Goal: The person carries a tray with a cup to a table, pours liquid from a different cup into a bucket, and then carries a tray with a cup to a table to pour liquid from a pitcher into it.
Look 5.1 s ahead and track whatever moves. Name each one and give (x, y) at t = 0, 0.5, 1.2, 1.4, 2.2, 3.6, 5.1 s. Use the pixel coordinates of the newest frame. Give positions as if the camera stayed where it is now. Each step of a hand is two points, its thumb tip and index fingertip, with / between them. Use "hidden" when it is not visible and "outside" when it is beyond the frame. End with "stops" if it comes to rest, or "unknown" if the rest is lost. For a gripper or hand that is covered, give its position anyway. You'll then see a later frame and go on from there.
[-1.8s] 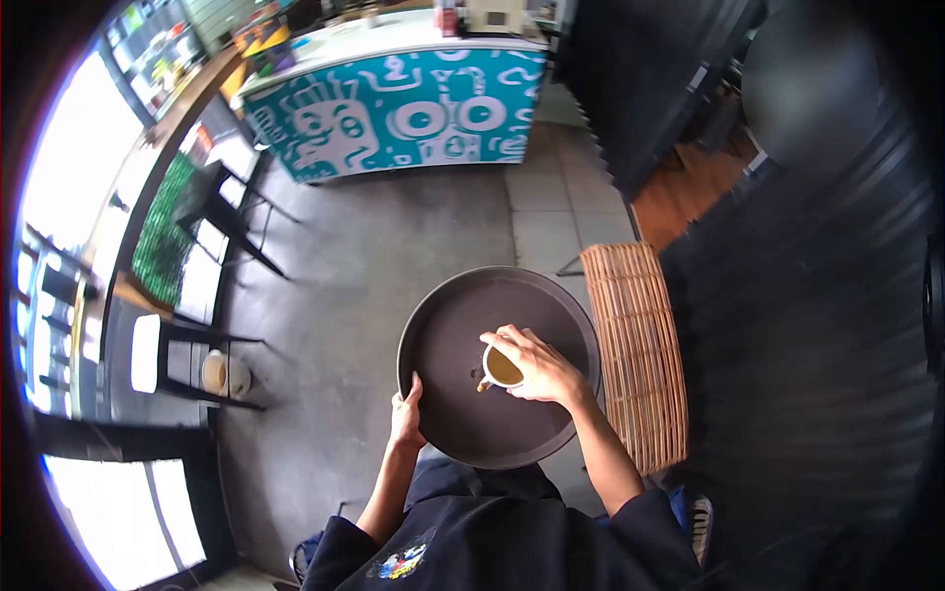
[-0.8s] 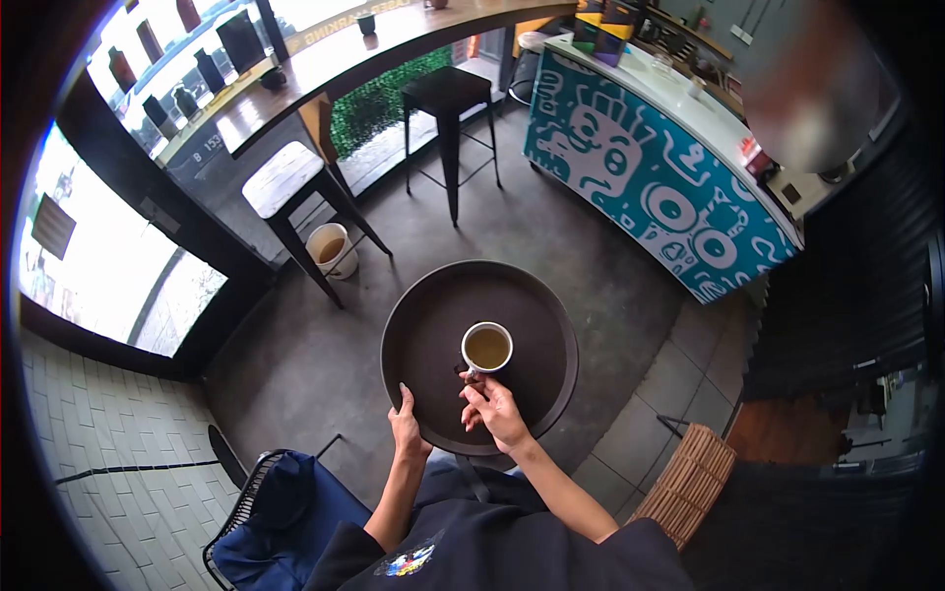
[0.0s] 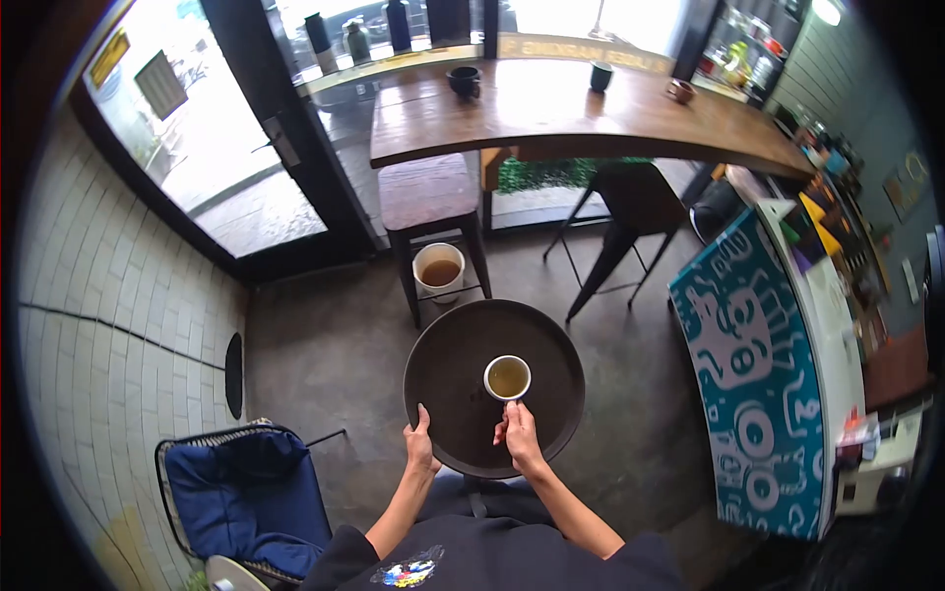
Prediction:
round dark brown serving tray: (495, 389) (449, 369) (431, 361) (442, 372) (451, 369) (510, 359) (762, 572)
white cup with gold handle: (506, 378) (493, 297) (446, 266) (447, 267) (458, 267) (538, 342) (772, 574)
left hand: (421, 405)/(425, 406) (398, 410)/(410, 410) (397, 400)/(407, 404) (410, 409)/(417, 420) (418, 408)/(426, 420) (447, 380)/(456, 381) (790, 528)/(780, 533)
right hand: (510, 400)/(502, 415) (509, 309)/(511, 327) (454, 271)/(455, 280) (452, 270)/(453, 277) (456, 262)/(464, 256) (559, 351)/(565, 364) (764, 590)/(758, 590)

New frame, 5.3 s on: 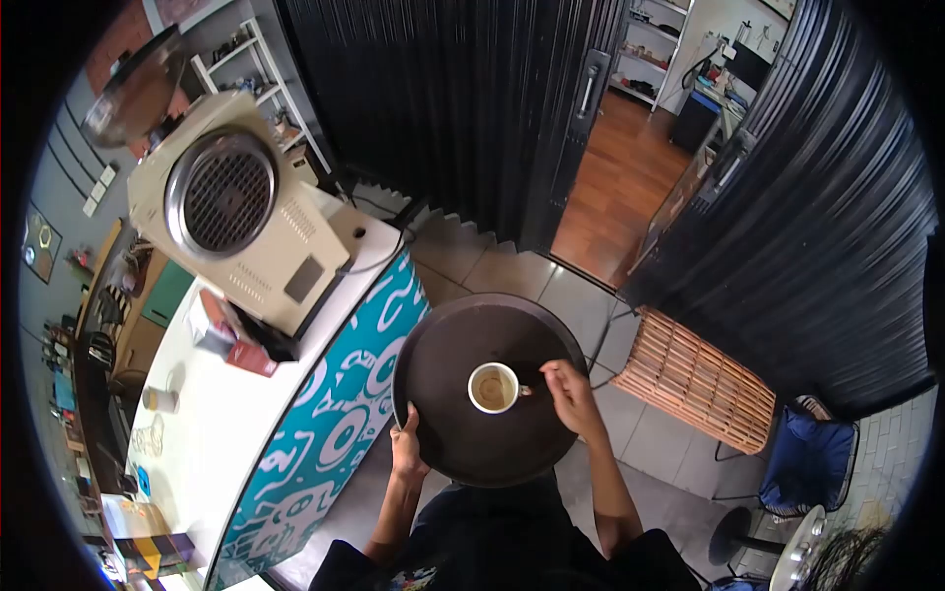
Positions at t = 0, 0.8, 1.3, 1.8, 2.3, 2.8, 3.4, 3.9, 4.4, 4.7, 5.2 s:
round dark brown serving tray: (490, 390) (510, 190) (451, 115) (385, 111) (332, 100) (291, 115) (230, 155) (183, 203) (164, 242) (163, 254) (163, 258)
white cup with gold handle: (493, 387) (509, 196) (451, 122) (386, 116) (333, 107) (293, 120) (233, 159) (189, 211) (168, 245) (168, 256) (167, 258)
left hand: (411, 402)/(424, 402) (442, 216)/(445, 232) (398, 146)/(392, 158) (349, 138)/(341, 143) (309, 130)/(302, 136) (273, 141)/(267, 151) (224, 176)/(222, 188) (186, 228)/(186, 239) (157, 263)/(157, 271) (152, 281)/(156, 283) (151, 280)/(155, 288)
right hand: (549, 370)/(548, 371) (562, 160)/(561, 164) (491, 91)/(491, 95) (415, 84)/(419, 90) (354, 78)/(355, 82) (308, 91)/(309, 98) (234, 134)/(235, 142) (185, 189)/(186, 195) (176, 222)/(175, 224) (178, 229)/(179, 228) (180, 230)/(183, 227)

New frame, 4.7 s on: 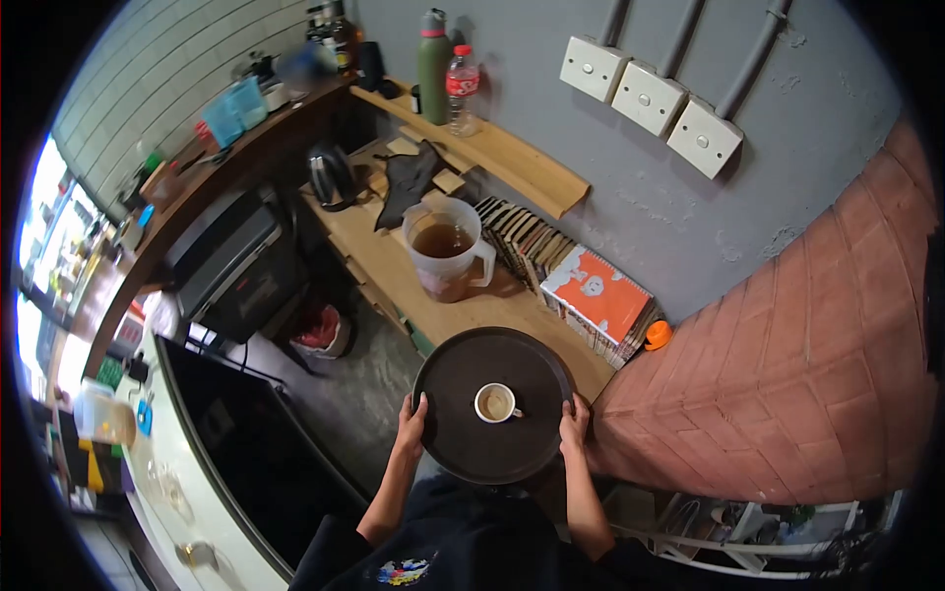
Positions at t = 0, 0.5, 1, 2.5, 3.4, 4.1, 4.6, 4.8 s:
round dark brown serving tray: (493, 405) (501, 370) (517, 363) (501, 366) hidden hidden hidden hidden
white cup with gold handle: (495, 403) (506, 373) (517, 368) (480, 340) (183, 466) (199, 520) (194, 522) (192, 523)
left hand: (424, 395)/(428, 392) (450, 347)/(444, 344) (450, 343)/(444, 344) (334, 384)/(342, 379) (189, 474)/(182, 482) (204, 509)/(201, 536) stops
right hand: (564, 400)/(571, 390) (567, 393)/(577, 389) (550, 394)/(557, 377) (470, 359)/(474, 361) (191, 465)/(197, 462) (194, 506)/(206, 502) (185, 503)/(196, 506) (185, 501)/(194, 506)

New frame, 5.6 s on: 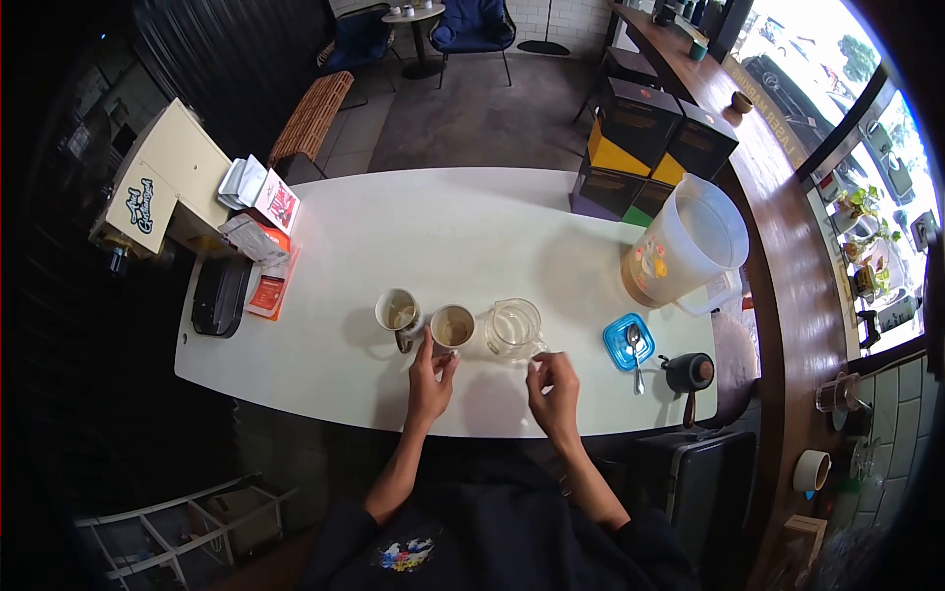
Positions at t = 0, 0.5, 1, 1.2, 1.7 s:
left hand: (455, 360)/(429, 327) (480, 367)/(473, 348) (494, 365)/(496, 350) (495, 368)/(494, 352) (597, 500)/(612, 487)
right hand: (531, 366)/(536, 359) (510, 387)/(512, 374) (542, 405)/(540, 395) (566, 416)/(563, 407) (615, 531)/(616, 521)

